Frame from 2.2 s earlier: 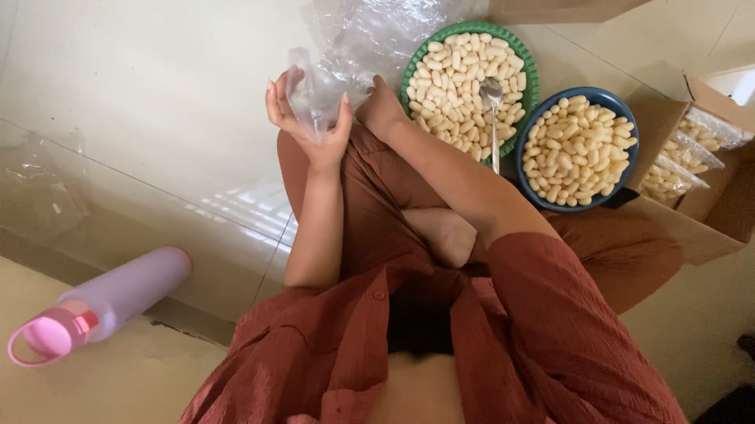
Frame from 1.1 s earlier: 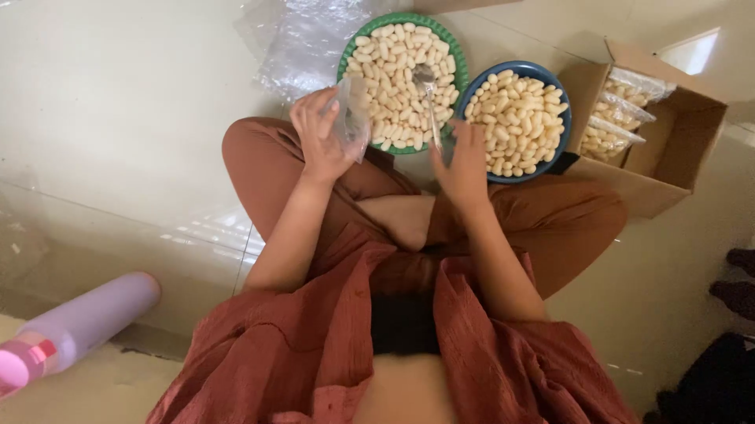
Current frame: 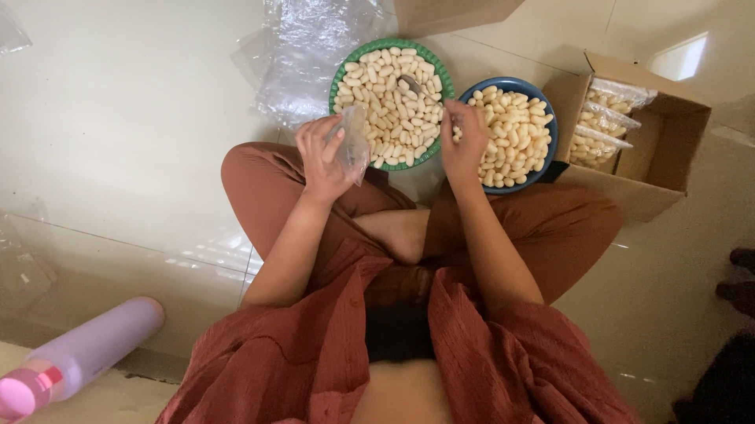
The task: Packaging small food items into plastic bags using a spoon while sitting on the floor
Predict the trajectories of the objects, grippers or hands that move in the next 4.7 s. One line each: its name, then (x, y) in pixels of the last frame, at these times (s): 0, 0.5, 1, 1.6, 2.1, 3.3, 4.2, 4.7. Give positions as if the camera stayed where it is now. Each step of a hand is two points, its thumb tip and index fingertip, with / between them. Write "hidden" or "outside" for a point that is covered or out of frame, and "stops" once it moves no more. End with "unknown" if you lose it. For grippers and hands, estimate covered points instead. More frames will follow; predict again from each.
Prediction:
small clear plastic bag: (353, 143) (350, 140) (350, 132) (376, 103) (384, 110) (376, 114) (383, 118) (337, 106)
metal spoon: (429, 101) (455, 111) (440, 113) (461, 107) (431, 107) (446, 124) (425, 119) (459, 136)
left hand: (369, 145)/(344, 131) (368, 146)/(342, 128) (366, 138)/(338, 121) (384, 113)/(369, 80) (386, 125)/(372, 92) (385, 119)/(371, 104) (392, 120)/(375, 104) (359, 106)/(303, 82)
right hand: (448, 111)/(445, 102) (465, 113)/(455, 115) (458, 113)/(441, 111) (511, 112)/(489, 112) (469, 122)/(445, 116) (478, 127)/(461, 127) (457, 129)/(436, 129) (492, 140)/(478, 136)

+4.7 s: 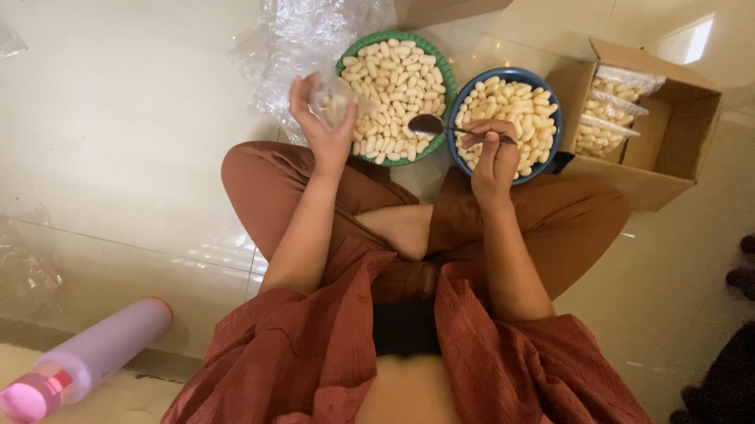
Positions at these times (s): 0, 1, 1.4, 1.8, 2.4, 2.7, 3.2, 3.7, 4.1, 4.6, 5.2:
small clear plastic bag: (333, 102) (316, 105) (319, 106) (327, 109) (349, 108) (355, 110) (381, 118) (384, 120) (384, 112) (385, 111) (379, 115)
metal spoon: (458, 130) (380, 168) (404, 152) (432, 143) (428, 138) (441, 154) (465, 132) (442, 127) (452, 125) (472, 120) (447, 115)
left hand: (356, 101)/(297, 78) (335, 95)/(273, 81) (339, 97)/(278, 81) (347, 100)/(290, 82) (372, 114)/(326, 91) (376, 117)/(336, 93) (396, 129)/(373, 104) (397, 136)/(378, 105) (403, 132)/(377, 117) (411, 140)/(379, 121) (403, 131)/(369, 90)
right hand: (492, 133)/(478, 129) (399, 190)/(391, 186) (422, 178)/(415, 174) (458, 156)/(446, 154) (447, 153)/(436, 147) (473, 153)/(459, 152) (479, 139)/(467, 134) (464, 131)/(450, 130) (486, 133)/(470, 132) (506, 119)/(488, 124) (462, 136)/(455, 128)

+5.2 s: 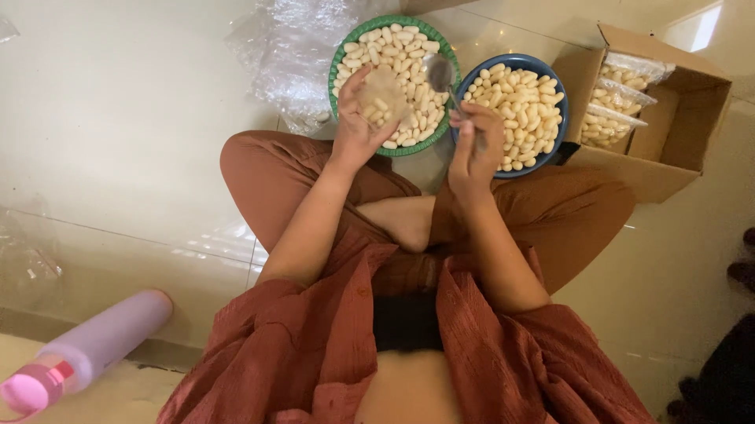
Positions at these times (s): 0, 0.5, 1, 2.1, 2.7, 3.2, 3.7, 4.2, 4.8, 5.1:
small clear plastic bag: (381, 102) (261, 102) (220, 98) (365, 101) (371, 109) (375, 109) (380, 107) stops
metal spoon: (454, 100) (389, 122) (363, 136) (363, 136) (409, 126) (426, 108) (449, 98) (442, 108) (436, 101) (452, 100)
left hand: (405, 119)/(371, 77) (290, 94)/(243, 118) (247, 88)/(210, 114) (382, 120)/(350, 80) (392, 119)/(359, 121) (395, 122)/(360, 122) (399, 124)/(365, 124) (402, 126)/(367, 127) (404, 127)/(373, 114) (402, 123)/(370, 115)
right hand: (467, 124)/(459, 116) (419, 154)/(405, 147) (329, 132)/(317, 115) (367, 114)/(372, 82) (409, 164)/(402, 156) (428, 124)/(423, 121) (482, 117)/(463, 109) (453, 127)/(443, 120) (474, 114)/(452, 104) (498, 113)/(473, 105)

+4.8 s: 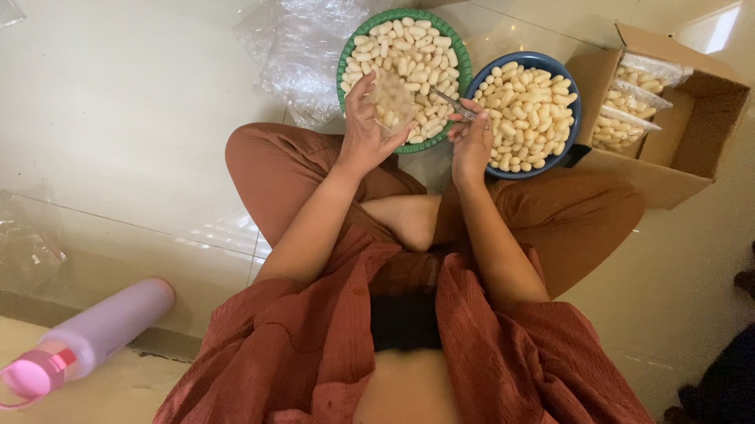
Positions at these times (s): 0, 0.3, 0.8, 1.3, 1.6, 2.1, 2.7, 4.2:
metal spoon: (447, 99) (465, 99) (450, 115) (475, 103) (467, 124) (456, 116) (460, 104) (451, 116)
right hand: (485, 112)/(462, 102) (510, 113)/(484, 103) (491, 123)/(461, 117) (496, 117)/(480, 112) (463, 119)/(459, 128) (471, 119)/(455, 118) (497, 117)/(474, 109) (466, 122)/(452, 120)

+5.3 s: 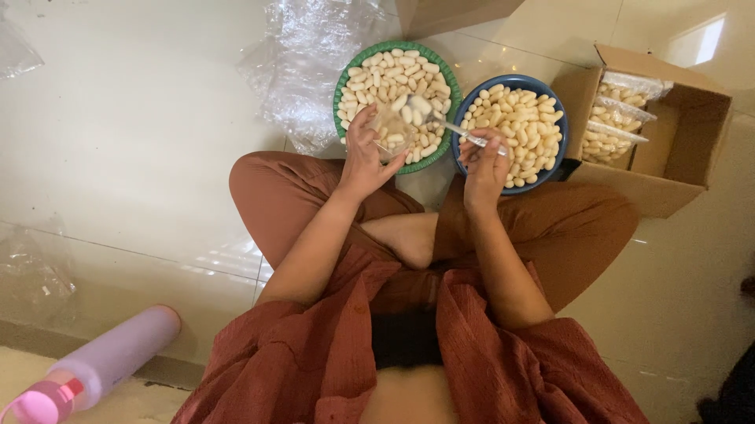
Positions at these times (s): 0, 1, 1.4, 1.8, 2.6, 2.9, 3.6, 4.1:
small clear plastic bag: (393, 132) (392, 130) (380, 127) (434, 139) (441, 167) (439, 184) (450, 180) (420, 144)
metal spoon: (454, 128) (451, 132) (427, 142) (447, 200) stops
left hand: (408, 147)/(380, 139) (403, 146)/(378, 136) (377, 124)/(353, 126) (429, 135)/(410, 117) (425, 176)/(426, 148) (448, 175)/(445, 170) (444, 163)/(447, 155) (403, 146)/(400, 116)
right hand: (502, 139)/(476, 132) (491, 156)/(466, 144) (436, 159)/(435, 147) (421, 188)/(453, 137) (449, 162)/(459, 144) (453, 166)/(457, 163) (461, 171)/(458, 170) (440, 139)/(470, 114)

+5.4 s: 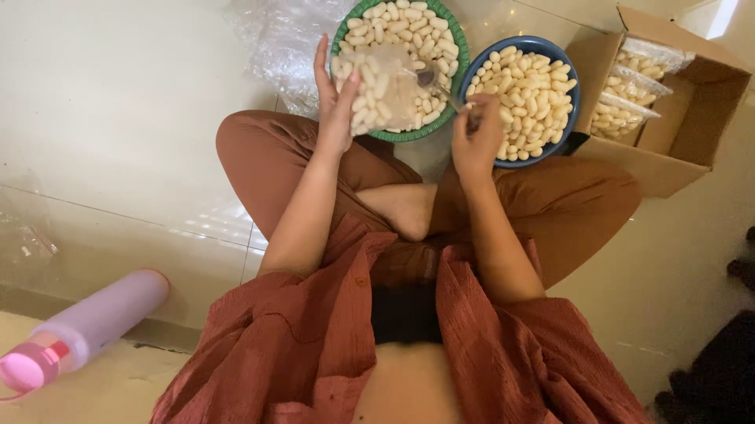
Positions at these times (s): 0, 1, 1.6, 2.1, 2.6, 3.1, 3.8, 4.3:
small clear plastic bag: (377, 90) (378, 87) (376, 84) (377, 81) (377, 84) (388, 90) (399, 119) (397, 118)
metal spoon: (448, 98) (456, 96) (457, 93) (488, 85) (447, 101) (430, 122) (456, 116) (464, 102)
left hand: (358, 75)/(323, 37) (360, 77)/(342, 42) (360, 74)/(340, 42) (355, 71)/(338, 41) (348, 70)/(346, 40) (367, 91)/(345, 36) (378, 120)/(387, 51) (377, 119)/(384, 49)
right hand: (466, 110)/(467, 102) (471, 103)/(458, 98) (485, 101)/(468, 95) (529, 102)/(507, 94) (471, 127)/(454, 114) (444, 140)/(441, 132) (491, 89)/(464, 96) (514, 90)/(490, 90)

